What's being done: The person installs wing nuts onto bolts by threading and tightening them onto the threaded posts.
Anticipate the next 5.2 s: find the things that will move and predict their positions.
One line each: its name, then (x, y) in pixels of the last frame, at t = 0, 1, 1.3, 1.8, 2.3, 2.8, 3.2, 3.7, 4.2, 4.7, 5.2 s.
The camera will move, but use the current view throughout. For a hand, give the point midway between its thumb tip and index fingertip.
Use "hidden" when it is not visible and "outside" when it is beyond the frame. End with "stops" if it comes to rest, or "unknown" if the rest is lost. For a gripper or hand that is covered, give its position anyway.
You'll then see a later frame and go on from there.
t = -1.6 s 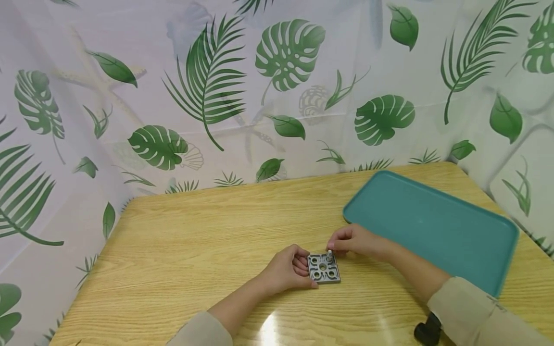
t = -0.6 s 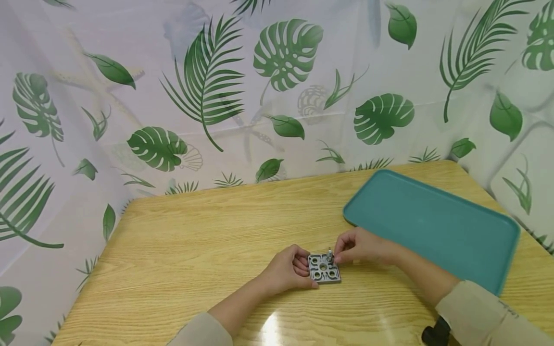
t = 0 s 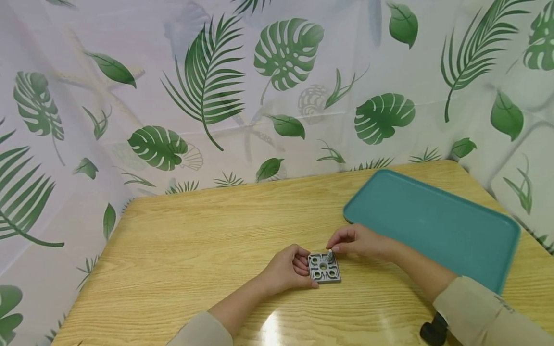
right hand: (334, 243) (340, 252) (337, 242) (333, 243) (339, 251) (339, 247) (333, 241) (339, 248) (339, 251) (332, 238) (329, 242)

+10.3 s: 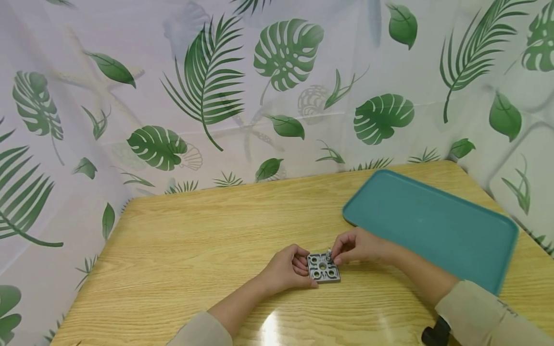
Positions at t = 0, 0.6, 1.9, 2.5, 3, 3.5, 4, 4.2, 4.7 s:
right hand: (338, 253) (332, 241) (337, 242) (337, 246) (338, 252) (334, 240) (336, 244) (339, 249) (339, 250)

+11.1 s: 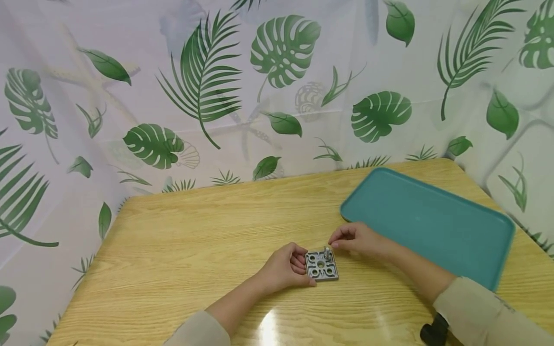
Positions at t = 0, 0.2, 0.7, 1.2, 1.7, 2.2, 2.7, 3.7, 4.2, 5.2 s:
right hand: (335, 238) (331, 237) (333, 242) (336, 250) (335, 239) (330, 239) (336, 243) (330, 240) (335, 245) (332, 236)

